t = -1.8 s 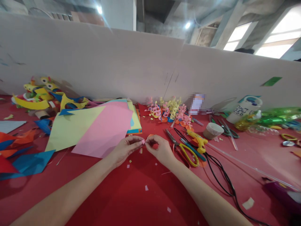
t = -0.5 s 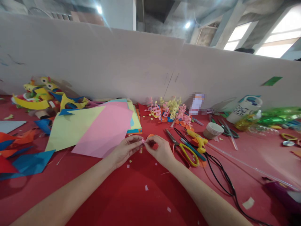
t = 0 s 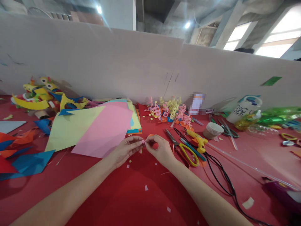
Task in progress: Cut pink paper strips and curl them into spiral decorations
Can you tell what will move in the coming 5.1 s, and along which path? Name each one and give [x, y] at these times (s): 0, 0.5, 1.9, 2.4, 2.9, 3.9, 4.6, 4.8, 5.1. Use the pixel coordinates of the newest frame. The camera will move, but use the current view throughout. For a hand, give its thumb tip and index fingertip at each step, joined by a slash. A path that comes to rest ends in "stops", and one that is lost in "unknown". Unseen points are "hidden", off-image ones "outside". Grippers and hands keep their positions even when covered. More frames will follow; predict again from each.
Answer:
left hand: [143, 144]/[143, 141] [145, 146]/[143, 143] [143, 146]/[142, 149] [141, 142]/[141, 144] [141, 142]/[142, 143] [141, 141]/[143, 142] [143, 144]/[142, 148] [143, 144]/[144, 145] [144, 145]/[145, 144]

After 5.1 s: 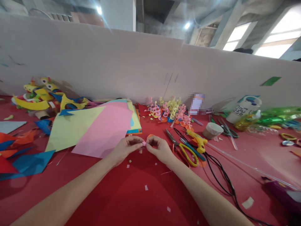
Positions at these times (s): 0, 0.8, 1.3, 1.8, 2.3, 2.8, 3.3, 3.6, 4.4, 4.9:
left hand: [144, 145]/[145, 144] [143, 144]/[144, 141] [143, 145]/[144, 143] [144, 146]/[144, 145] [143, 144]/[142, 143] [144, 146]/[143, 142] [144, 144]/[144, 143] [144, 146]/[145, 145] [143, 145]/[143, 143] [141, 143]/[139, 139]
right hand: [146, 145]/[147, 146] [146, 145]/[146, 145] [146, 145]/[146, 146] [146, 146]/[146, 147] [146, 146]/[145, 145] [149, 146]/[147, 146] [145, 143]/[147, 144] [144, 144]/[147, 144] [147, 143]/[144, 142] [148, 141]/[146, 140]

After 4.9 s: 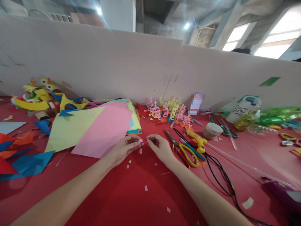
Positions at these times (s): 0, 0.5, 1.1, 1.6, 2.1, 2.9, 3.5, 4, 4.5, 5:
right hand: [148, 141]/[146, 140] [143, 146]/[142, 144] [144, 142]/[142, 144] [143, 143]/[142, 144] [144, 142]/[142, 143] [143, 143]/[142, 145] [143, 145]/[144, 142] [142, 145]/[144, 144] stops

